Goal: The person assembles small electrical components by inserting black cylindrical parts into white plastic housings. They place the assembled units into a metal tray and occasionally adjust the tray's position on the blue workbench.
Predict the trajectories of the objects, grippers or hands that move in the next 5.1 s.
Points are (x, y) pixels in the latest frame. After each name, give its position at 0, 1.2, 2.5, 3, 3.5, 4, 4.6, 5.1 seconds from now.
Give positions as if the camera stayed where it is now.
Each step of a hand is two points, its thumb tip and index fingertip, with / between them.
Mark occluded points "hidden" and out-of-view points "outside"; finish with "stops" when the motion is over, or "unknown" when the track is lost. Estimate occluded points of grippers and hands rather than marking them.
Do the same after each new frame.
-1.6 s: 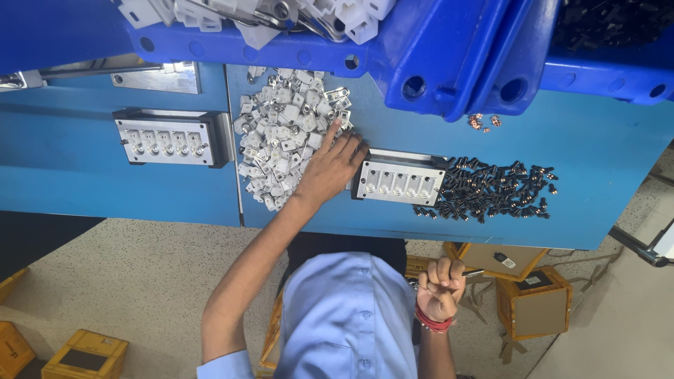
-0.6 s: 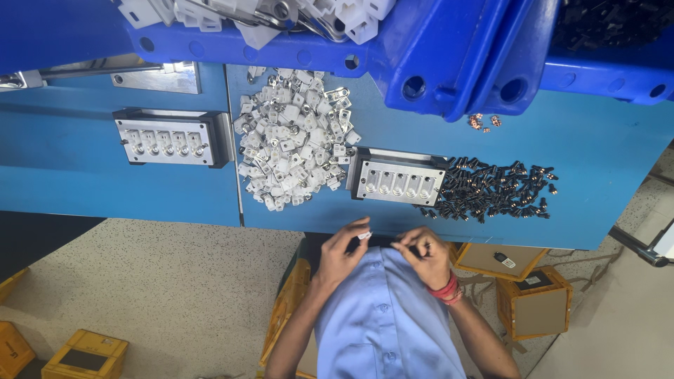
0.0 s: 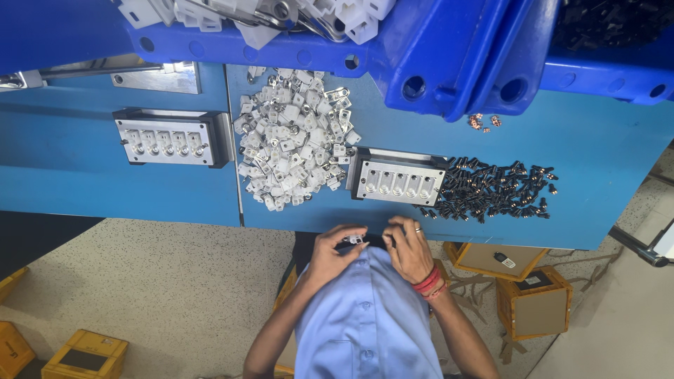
white plastic housing: (355, 240) (423, 200) (428, 186) stops
white plastic housing: hidden hidden (373, 239) (362, 237) (376, 239) (416, 183) stops
white plastic housing: hidden hidden hidden hidden hidden hidden (338, 232) (379, 247)
left hand: (365, 245)/(365, 228) (337, 199)/(332, 188) (376, 246)/(381, 228) (365, 240)/(372, 225) (374, 267)/(375, 225) (337, 192)/(329, 182) (340, 235)/(347, 222) (369, 255)/(385, 237)
right hand: (386, 240)/(389, 233) (412, 210)/(427, 194) (379, 244)/(383, 235) (383, 289)/(380, 280) (381, 256)/(384, 240) (410, 196)/(425, 177) (421, 218)/(430, 211) (380, 252)/(392, 247)

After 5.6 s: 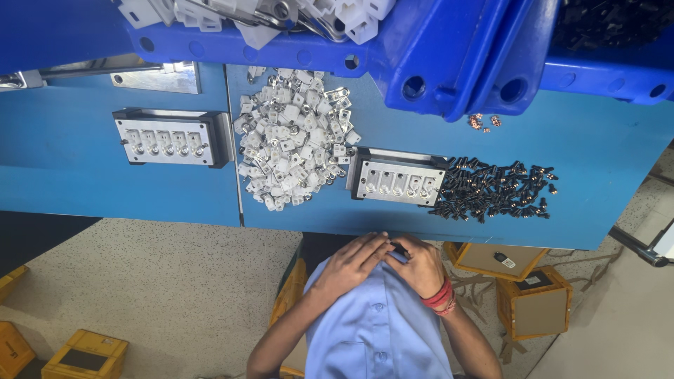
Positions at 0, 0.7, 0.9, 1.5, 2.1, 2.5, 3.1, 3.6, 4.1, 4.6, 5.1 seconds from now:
thin metal hand tool: hidden (385, 230) (370, 260) hidden hidden hidden (396, 277) (385, 267) (372, 256) hidden hidden
white plastic housing: (368, 243) (352, 238) (354, 239) (387, 243) (400, 183) stops
white plastic housing: hidden hidden hidden hidden hidden (297, 198) (360, 241) (347, 239) (358, 243) (375, 228) (387, 181)
left hand: (371, 260)/(385, 241) (357, 242)/(362, 229) (361, 242)/(365, 228) (378, 271)/(378, 232) (313, 196)/(295, 192) (315, 195)/(297, 190) (362, 245)/(361, 237) (351, 242)/(355, 228) (361, 249)/(366, 234) (355, 250)/(355, 222) (310, 198)/(312, 188)
right hand: (383, 256)/(392, 243) (386, 249)/(382, 242) (375, 289)/(375, 279) (383, 252)/(391, 234) (396, 198)/(410, 177) (422, 215)/(435, 209) (382, 263)/(390, 262) (384, 247)/(375, 240) (374, 276)/(372, 265) (368, 241)/(378, 222) (398, 204)/(407, 189)

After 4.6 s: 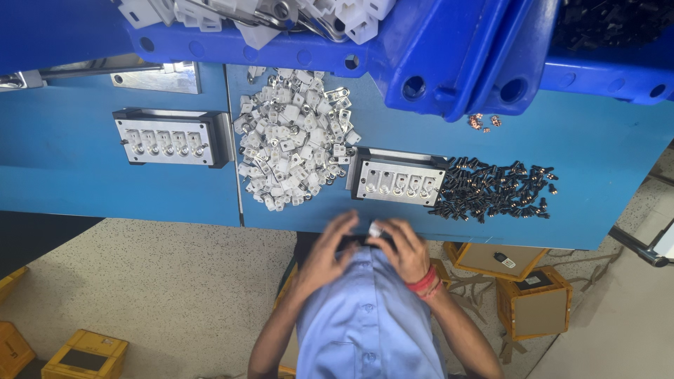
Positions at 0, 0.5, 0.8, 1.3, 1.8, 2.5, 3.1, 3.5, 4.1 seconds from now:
five-slot metal tray: (400, 182) (400, 182) (400, 182) (400, 182) (400, 182) (400, 182) (400, 182) (400, 182) (253, 222)
thin metal hand tool: hidden hidden hidden hidden hidden (398, 276) (383, 210) (376, 179) (471, 236)
white plastic housing: (375, 228) (386, 181) (386, 181) (386, 181) (386, 181) (386, 181) (386, 181) hidden hidden
white plastic housing: hidden (311, 190) (340, 217) (362, 227) (359, 239) (360, 236) (374, 230) (373, 182) hidden
left hand: (355, 251)/(355, 222) (310, 198)/(312, 189) (342, 222)/(332, 224) (365, 232)/(368, 217) (362, 244)/(367, 227) (363, 238)/(370, 222) (371, 258)/(368, 214) (352, 232)/(351, 214) (239, 221)/(246, 208)
right hand: (368, 242)/(378, 222) (398, 204)/(407, 189) (422, 218)/(433, 209) (406, 214)/(412, 212) (365, 245)/(368, 235) (384, 267)/(380, 258) (368, 236)/(376, 217) (366, 195)/(381, 174) (457, 228)/(465, 222)

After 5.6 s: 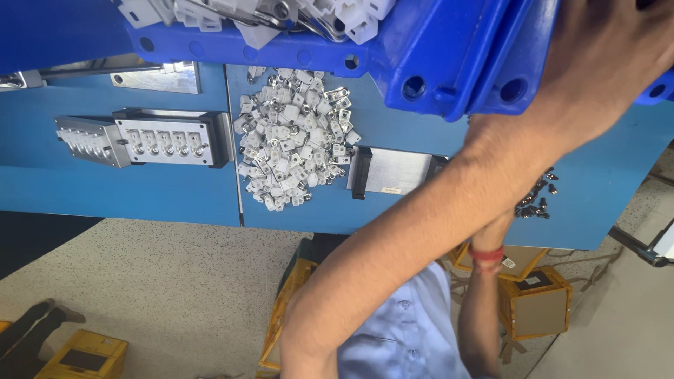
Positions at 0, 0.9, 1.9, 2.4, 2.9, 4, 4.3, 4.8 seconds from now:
thin metal hand tool: hidden hidden (369, 139) hidden hidden (407, 117) hidden hidden
left hand: (629, 25)/(632, 1) (648, 33)/(660, 8) (380, 208)/(380, 198) (391, 210)/(388, 199) (397, 249)/(402, 240) (358, 213)/(355, 202) (346, 219)/(348, 208) (352, 248)/(348, 217)
right hand: (474, 200)/(497, 181) (425, 137)/(418, 112) (372, 146)/(371, 137) (414, 235)/(415, 230) (404, 251)/(406, 245) (399, 131)/(409, 116) (406, 184)/(403, 180) (361, 251)/(361, 242)

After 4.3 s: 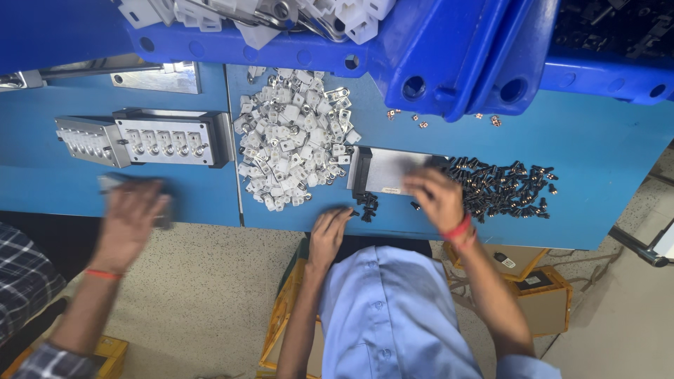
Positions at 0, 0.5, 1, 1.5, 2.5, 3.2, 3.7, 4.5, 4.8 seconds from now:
five-slot metal tray: hidden (179, 190) (182, 191) (381, 227) (400, 183) stops
thin metal hand tool: hidden hidden hidden hidden hidden hidden (397, 273) (376, 179) (379, 189)
white plastic housing: hidden hidden hidden hidden hidden (359, 233) (369, 238) (373, 181) (374, 180)
left hand: (348, 220)/(349, 209) (353, 249)/(350, 218) (225, 214)/(188, 174) (389, 247)/(382, 207) (344, 177)/(351, 165) (364, 241)/(368, 223) (372, 243)/(376, 226) (307, 192)/(317, 175) (331, 222)/(316, 216)
right hand: (408, 185)/(406, 181) (363, 252)/(363, 243) (350, 248)/(349, 239) (395, 249)/(399, 242) (391, 239)/(393, 234) (385, 240)/(380, 233) (388, 269)/(383, 257) (363, 193)/(378, 172) (418, 222)/(422, 211)

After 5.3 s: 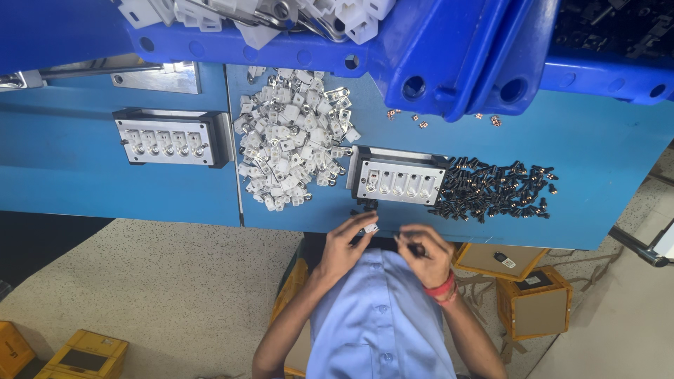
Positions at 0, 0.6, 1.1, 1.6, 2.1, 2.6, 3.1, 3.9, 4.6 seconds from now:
thin metal hand tool: (385, 205) (391, 225) (379, 265) hidden hidden hidden hidden (360, 258) hidden
white plastic housing: (371, 227) (360, 238) (360, 241) (384, 211) (386, 181) stops
white plastic housing: hidden hidden hidden hidden (286, 186) (323, 229) (337, 237) (333, 237) (363, 240)
left hand: (373, 234)/(375, 218) (361, 243)/(370, 228) (364, 251)/(372, 232) (326, 212)/(311, 201) (299, 185)/(284, 185) (336, 232)/(332, 214) (354, 239)/(355, 227) (346, 240)/(350, 220) (359, 242)/(367, 226)
right hand: (398, 238)/(404, 236) (392, 250)/(390, 244) (378, 278)/(372, 268) (377, 222)/(389, 204) (380, 213)/(387, 199) (351, 235)/(353, 225) (407, 155)/(412, 146) (359, 250)/(352, 246) (367, 243)/(375, 235)

